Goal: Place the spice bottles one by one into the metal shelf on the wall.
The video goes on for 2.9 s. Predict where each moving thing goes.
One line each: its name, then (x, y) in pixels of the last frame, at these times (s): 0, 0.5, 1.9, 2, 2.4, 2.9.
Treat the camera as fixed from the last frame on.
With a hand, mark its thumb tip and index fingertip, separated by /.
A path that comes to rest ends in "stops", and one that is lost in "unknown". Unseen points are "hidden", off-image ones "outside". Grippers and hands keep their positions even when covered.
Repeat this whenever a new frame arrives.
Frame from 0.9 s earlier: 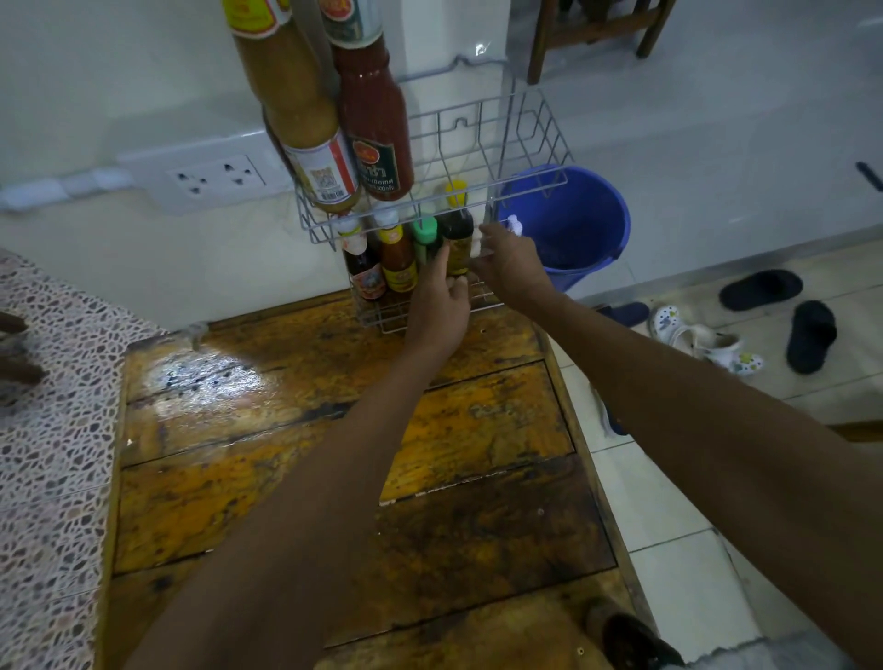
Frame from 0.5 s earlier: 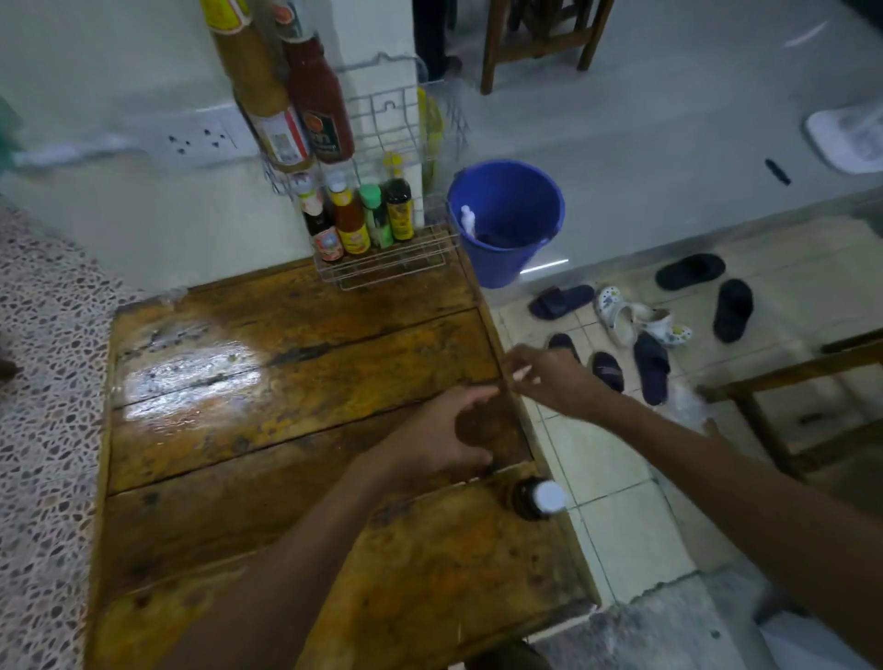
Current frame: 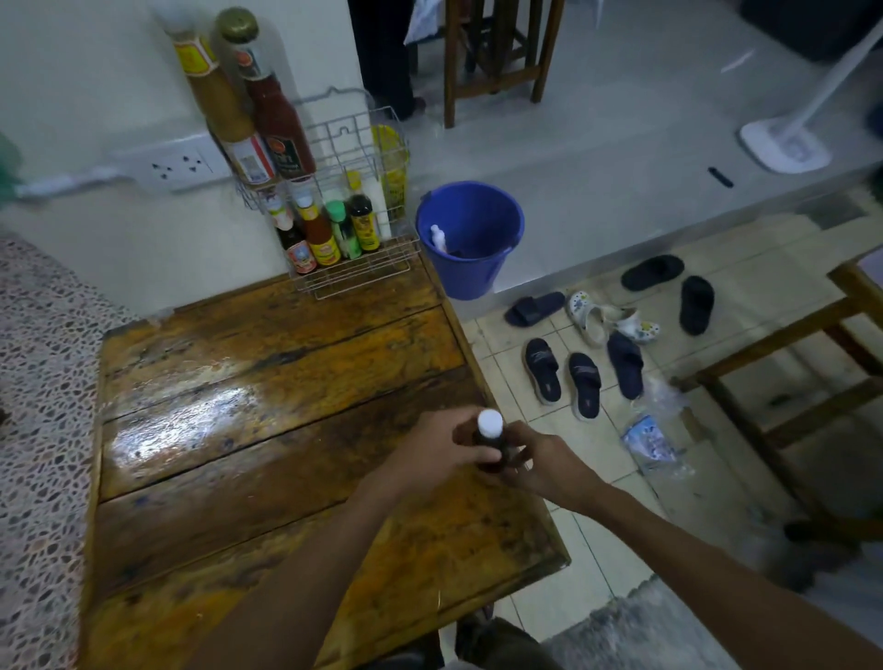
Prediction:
dark sauce bottle with white cap: (488, 445) (417, 292) (389, 216) (391, 212) stops
left hand: (499, 452)/(498, 417) (432, 242)/(408, 252) (375, 204)/(366, 198) (374, 202)/(365, 198) (381, 208)/(369, 197) (378, 220)/(362, 212)
right hand: (495, 472)/(495, 434) (416, 314)/(424, 280) (382, 228)/(392, 212) (381, 223)/(391, 207) (387, 212)/(392, 207) (387, 213)/(397, 206)

